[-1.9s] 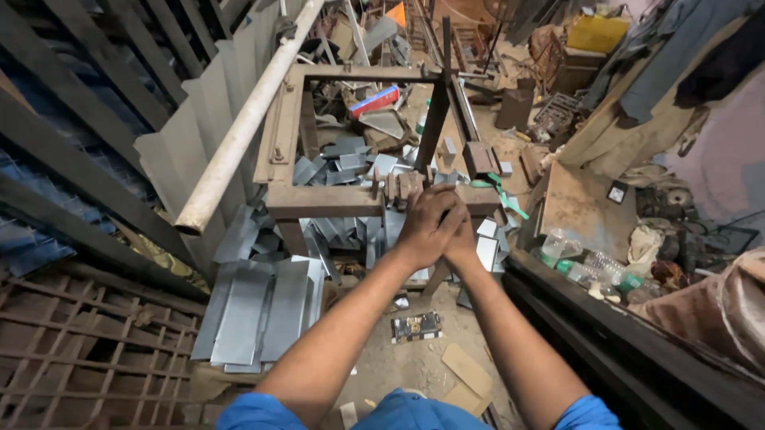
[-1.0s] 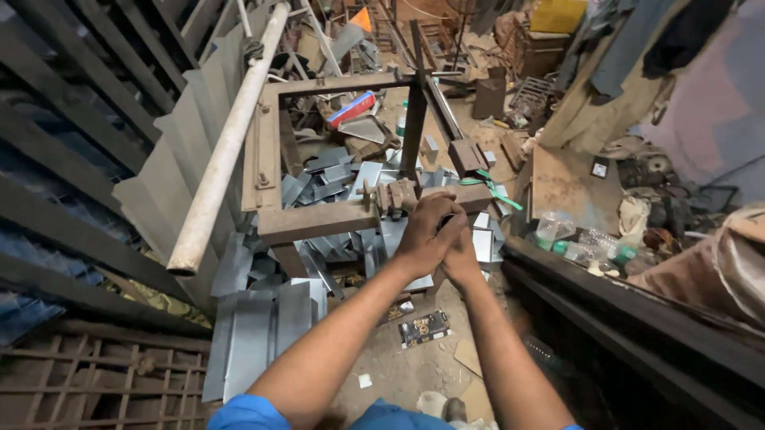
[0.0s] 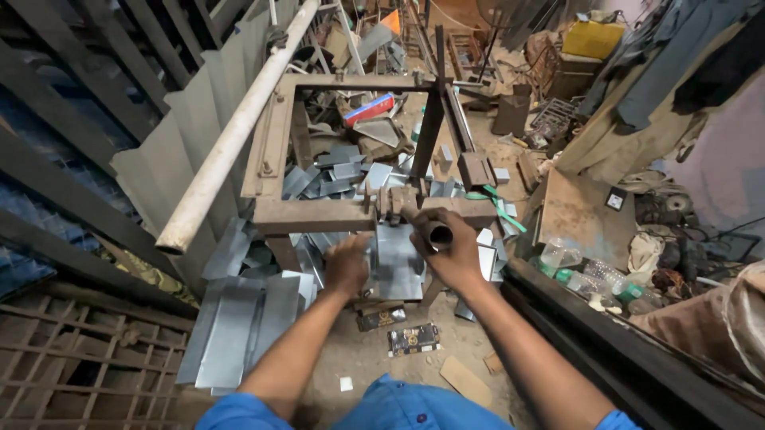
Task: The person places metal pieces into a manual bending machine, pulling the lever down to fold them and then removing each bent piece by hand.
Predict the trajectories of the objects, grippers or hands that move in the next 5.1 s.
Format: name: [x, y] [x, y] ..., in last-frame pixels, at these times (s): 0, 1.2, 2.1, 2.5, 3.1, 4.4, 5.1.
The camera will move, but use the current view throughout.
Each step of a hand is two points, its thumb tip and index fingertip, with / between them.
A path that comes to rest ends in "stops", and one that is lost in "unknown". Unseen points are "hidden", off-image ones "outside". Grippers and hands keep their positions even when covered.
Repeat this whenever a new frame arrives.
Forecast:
rusty pipe lever: [427, 227] [422, 127] [424, 135] [423, 137] [420, 137] [418, 121] [415, 117]
folded sheet metal tray: [397, 262] [406, 255] [281, 315] [349, 299] [385, 300] [399, 274] [398, 272]
left hand: [361, 257]/[369, 237] [383, 268]/[387, 245] [232, 318]/[273, 282] [312, 294]/[346, 285] [370, 306]/[376, 305] [388, 274]/[373, 269] [385, 271]/[380, 272]
right hand: [413, 237]/[422, 218] [409, 91]/[422, 84] [414, 103]/[426, 83] [413, 107]/[428, 85] [409, 105]/[419, 93] [408, 81]/[424, 70] [404, 77]/[419, 70]

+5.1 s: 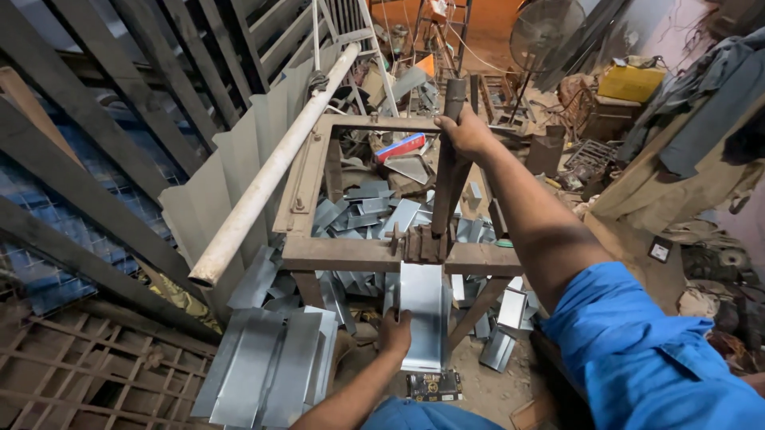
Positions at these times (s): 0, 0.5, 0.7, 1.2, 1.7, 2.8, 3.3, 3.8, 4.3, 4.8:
rusty pipe lever: [447, 159] [449, 159] [451, 160] [449, 160] [451, 160] [459, 175] [462, 177] [458, 191] [464, 220] [461, 286]
left hand: [408, 311]/[403, 312] [402, 302]/[403, 301] [402, 296]/[401, 297] [406, 291]/[406, 291] [405, 285]/[406, 288] [407, 239]/[400, 232] [485, 98]/[500, 105] [477, 124]/[488, 125] [478, 203]/[488, 195] [475, 315]/[484, 306]
right hand: [439, 121]/[453, 114] [442, 121]/[459, 114] [442, 123]/[460, 115] [440, 124]/[459, 114] [442, 125]/[461, 115] [450, 144]/[460, 128] [498, 109]/[466, 105] [497, 129]/[468, 124] [478, 205]/[469, 194] [486, 309]/[465, 280]

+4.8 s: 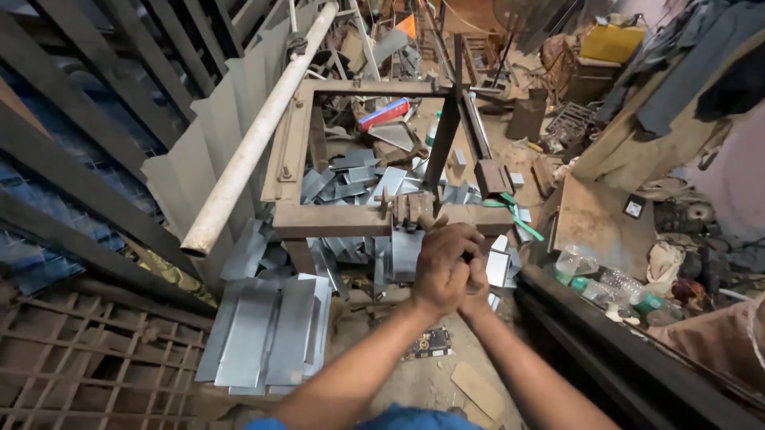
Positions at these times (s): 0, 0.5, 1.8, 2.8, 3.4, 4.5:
rusty pipe lever: [448, 241] [441, 219] [446, 147] [445, 135] [448, 140] [447, 272]
folded sheet metal tray: [406, 258] hidden [420, 242] [423, 248] [404, 304] [448, 186]
left hand: [463, 265]/[471, 257] [455, 224]/[464, 233] [459, 78]/[471, 92] [453, 47]/[467, 69] [458, 56]/[471, 74] [444, 212]/[441, 207]
right hand: [473, 262]/[452, 237] [414, 280]/[433, 249] [411, 270]/[401, 262] [413, 273]/[405, 256] [415, 313]/[423, 291] [464, 258]/[462, 234]

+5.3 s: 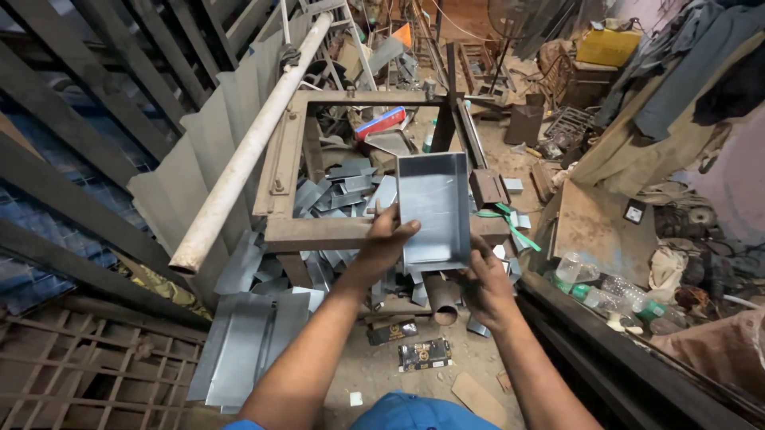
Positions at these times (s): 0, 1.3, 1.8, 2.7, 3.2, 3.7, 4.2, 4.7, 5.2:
folded sheet metal tray: [433, 211] [534, 373] hidden hidden hidden hidden hidden hidden hidden
left hand: [417, 224]/[420, 207] [453, 271]/[454, 289] [446, 272]/[444, 297] [444, 269]/[445, 291] [442, 268]/[445, 290] [439, 267]/[443, 290] [447, 272]/[454, 291] [413, 280]/[414, 268] [293, 340]/[273, 320]
right hand: [476, 254]/[463, 233] [562, 400]/[559, 395] [569, 396]/[556, 398] [676, 298]/[661, 262] [572, 301]/[568, 267] [524, 328]/[523, 301] [519, 339]/[522, 317] [447, 302]/[443, 281] [416, 305]/[434, 316]

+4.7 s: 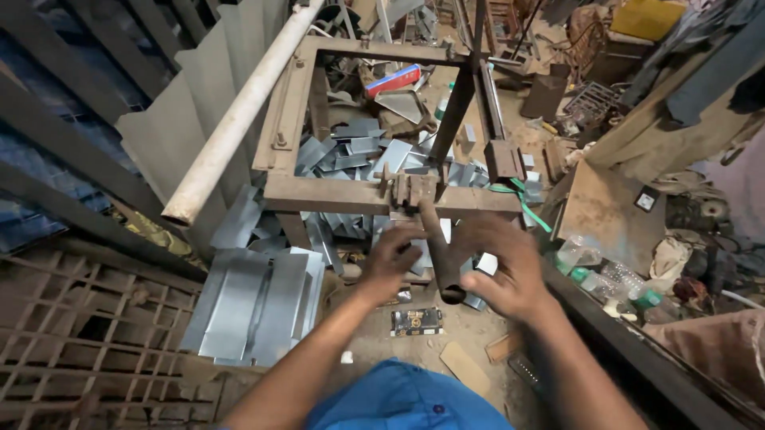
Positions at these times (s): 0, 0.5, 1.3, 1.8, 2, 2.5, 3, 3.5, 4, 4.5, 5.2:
rusty pipe lever: [440, 251] [435, 247] [418, 239] [420, 240] [422, 240] [422, 240] [429, 239] [447, 200] [451, 104] [444, 90] [442, 88]
galvanized sheet metal channel: [281, 307] [281, 307] [271, 293] [275, 288] [274, 288] [273, 279] [332, 259] [387, 318] [392, 289] [404, 274] [406, 271]
left hand: [420, 250]/[422, 238] [289, 296]/[270, 275] [294, 319]/[260, 303] [296, 318]/[262, 294] [296, 318]/[262, 294] [297, 312]/[263, 282] [323, 259]/[346, 250] [377, 298]/[396, 312] [380, 271]/[374, 274] [391, 257]/[389, 261] [391, 260]/[393, 269]
right hand: [462, 279]/[458, 255] [423, 276]/[440, 290] [419, 269]/[428, 291] [419, 269]/[430, 294] [420, 269]/[429, 292] [420, 270]/[428, 292] [423, 293]/[434, 279] [430, 208]/[441, 198] [450, 19]/[461, 13] [440, 28]/outside [435, 25]/[449, 18]

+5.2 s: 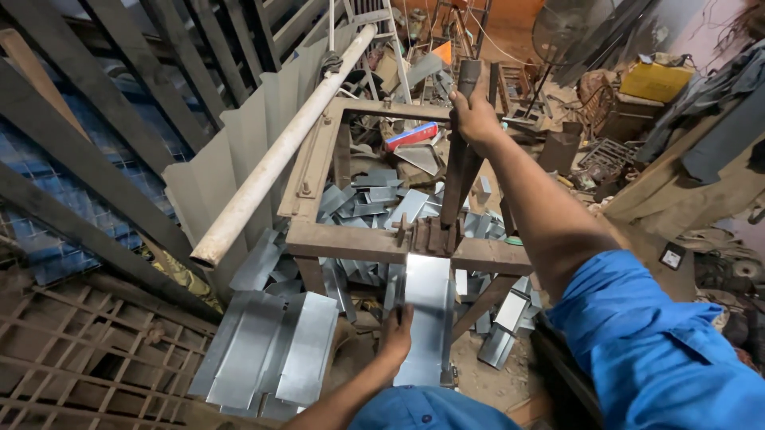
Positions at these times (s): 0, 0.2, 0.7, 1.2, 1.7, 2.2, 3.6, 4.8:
rusty pipe lever: [459, 146] [460, 145] [462, 150] [464, 152] [462, 150] [464, 154] [471, 161] [468, 175]
galvanized sheet metal channel: [424, 320] [424, 314] [429, 303] [430, 300] [428, 299] [428, 299] [429, 297] [429, 306]
left hand: [410, 308]/[411, 317] [409, 303]/[401, 303] [413, 290]/[412, 290] [415, 285]/[411, 276] [413, 284]/[411, 274] [414, 283]/[409, 272] [415, 278]/[410, 272] [484, 100]/[495, 108]
right hand: [452, 93]/[465, 87] [456, 96]/[481, 74] [457, 101]/[490, 73] [459, 106]/[491, 73] [459, 103]/[492, 75] [461, 105]/[492, 72] [470, 120]/[489, 97] [507, 107]/[480, 110]

